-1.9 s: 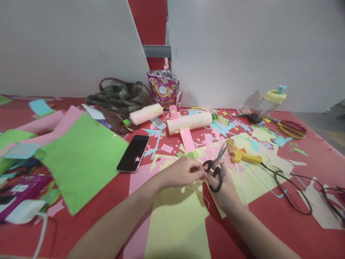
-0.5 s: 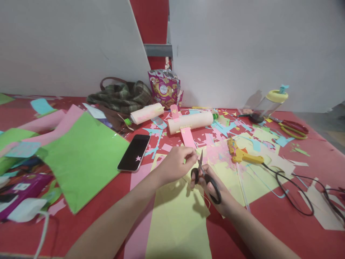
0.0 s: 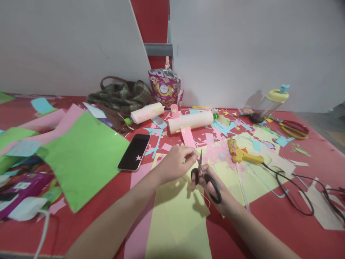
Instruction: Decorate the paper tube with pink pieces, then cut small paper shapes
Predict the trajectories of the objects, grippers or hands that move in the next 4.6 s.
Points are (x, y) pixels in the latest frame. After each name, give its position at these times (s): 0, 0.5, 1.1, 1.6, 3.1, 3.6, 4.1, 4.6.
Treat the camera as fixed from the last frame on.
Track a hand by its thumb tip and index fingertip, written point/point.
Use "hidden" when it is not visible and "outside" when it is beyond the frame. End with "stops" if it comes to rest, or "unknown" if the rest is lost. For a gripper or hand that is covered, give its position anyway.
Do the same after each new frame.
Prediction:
tiny yellow paper shape: (198, 154) (196, 152) (196, 151) (198, 154) (203, 159) stops
left hand: (196, 156)/(193, 165) (195, 156)/(190, 165) (195, 155)/(191, 165) (197, 156)/(193, 165) (203, 159)/(202, 169) (203, 158)/(200, 170) stops
right hand: (209, 184)/(202, 178) (207, 184)/(203, 180) (205, 180)/(203, 179) (207, 179)/(205, 179) (205, 177)/(202, 180) (203, 177)/(202, 180) stops

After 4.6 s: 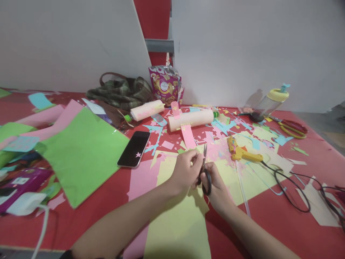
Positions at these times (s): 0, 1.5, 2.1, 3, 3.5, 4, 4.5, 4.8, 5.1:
black-handled scissors: (204, 170) (208, 169) (203, 173) (201, 174) (204, 171) (201, 174) (200, 174) (199, 174) (197, 175)
tiny yellow paper shape: (203, 155) (198, 173) (191, 171) (162, 160) hidden hidden hidden hidden hidden
left hand: (203, 155)/(199, 167) (198, 173)/(198, 178) (192, 171)/(191, 176) (160, 165)/(155, 170) (167, 160)/(169, 160) (184, 178)/(189, 171) (185, 175)/(190, 172) (181, 171)/(185, 174) (181, 175)/(183, 177)
right hand: (202, 171)/(205, 175) (199, 177)/(208, 169) (194, 182)/(203, 171) (193, 179)/(202, 173) (196, 179)/(205, 171) (193, 179)/(203, 172) (193, 179)/(202, 173) (194, 180)/(200, 173) (193, 181)/(199, 173)

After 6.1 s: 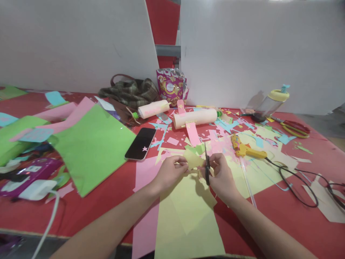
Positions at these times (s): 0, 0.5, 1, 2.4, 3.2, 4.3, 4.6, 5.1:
small yellow paper slip: (194, 169) (195, 164) (195, 165) (192, 162) (198, 163) (198, 163) (197, 163) (180, 147)
left hand: (190, 167)/(190, 167) (197, 171)/(195, 174) (197, 171)/(192, 177) (198, 170)/(192, 167) (198, 171)/(196, 170) (199, 173)/(199, 180) (200, 173)/(196, 182) (183, 153)/(184, 159)
right hand: (202, 170)/(210, 163) (202, 173)/(207, 165) (202, 174)/(207, 166) (199, 171)/(212, 162) (201, 172)/(213, 163) (200, 172)/(212, 163) (199, 172)/(210, 164) (201, 170)/(204, 170)

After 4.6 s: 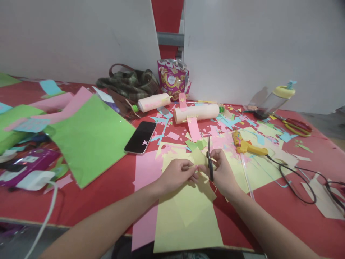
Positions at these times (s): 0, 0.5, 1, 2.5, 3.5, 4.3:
black-handled scissors: (209, 159) (204, 160) (198, 170) (195, 172) (194, 172) (191, 180)
small yellow paper slip: (198, 158) (181, 141) (184, 144) (187, 146) (186, 145) (181, 152)
left hand: (200, 168)/(197, 176) (184, 147)/(185, 154) (186, 151)/(185, 160) (189, 154)/(185, 167) (189, 153)/(182, 162) (178, 163)/(171, 165)
right hand: (200, 167)/(211, 159) (202, 165)/(205, 165) (196, 174)/(199, 173) (192, 178)/(193, 176) (191, 180)/(198, 176) (190, 192)/(197, 185)

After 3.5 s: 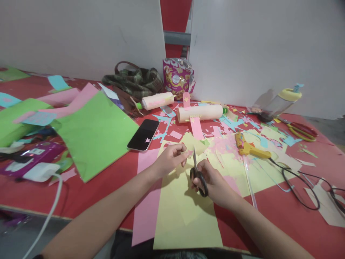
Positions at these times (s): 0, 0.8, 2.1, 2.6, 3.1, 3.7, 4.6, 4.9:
black-handled scissors: (196, 171) (193, 179) (193, 179) (213, 156) (208, 161) (209, 161) (209, 162) (213, 160)
small yellow paper slip: (189, 144) (185, 151) (180, 149) (205, 139) stops
tiny yellow paper cutout: hidden hidden hidden (187, 158) (198, 170) (195, 169) (198, 168) (199, 169)
left hand: (192, 153)/(184, 161) (180, 161)/(173, 164) (178, 166)/(171, 165) (190, 159)/(182, 165) (201, 171)/(194, 178) (192, 169)/(191, 176) (198, 166)/(195, 175) (199, 168)/(192, 179)
right hand: (193, 180)/(200, 176) (191, 191)/(198, 184) (193, 190)/(201, 181) (213, 159)/(212, 162) (198, 173)/(210, 162) (199, 171)/(211, 163) (199, 171)/(212, 162) (202, 167)/(214, 161)

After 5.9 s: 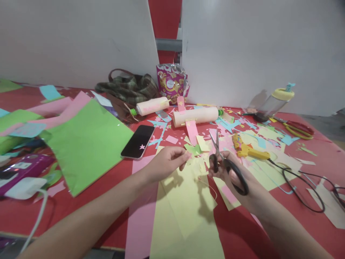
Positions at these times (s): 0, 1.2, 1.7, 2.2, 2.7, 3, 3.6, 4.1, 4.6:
black-handled scissors: (221, 159) (211, 154) (204, 163) (201, 168) stops
tiny yellow paper cutout: (191, 157) (197, 141) (196, 149) (194, 156) stops
left hand: (191, 155)/(184, 168) (198, 138)/(191, 149) (196, 148)/(188, 160) (195, 154)/(188, 164) (196, 155)/(188, 166) (196, 154)/(188, 165) (193, 156)/(185, 165) stops
right hand: (230, 173)/(223, 164) (224, 161)/(212, 157) (220, 171)/(206, 168) (218, 179)/(203, 174) (219, 178)/(203, 175) (219, 178)/(203, 174) (219, 179)/(203, 174) (219, 179)/(203, 176) (217, 176)/(204, 175)

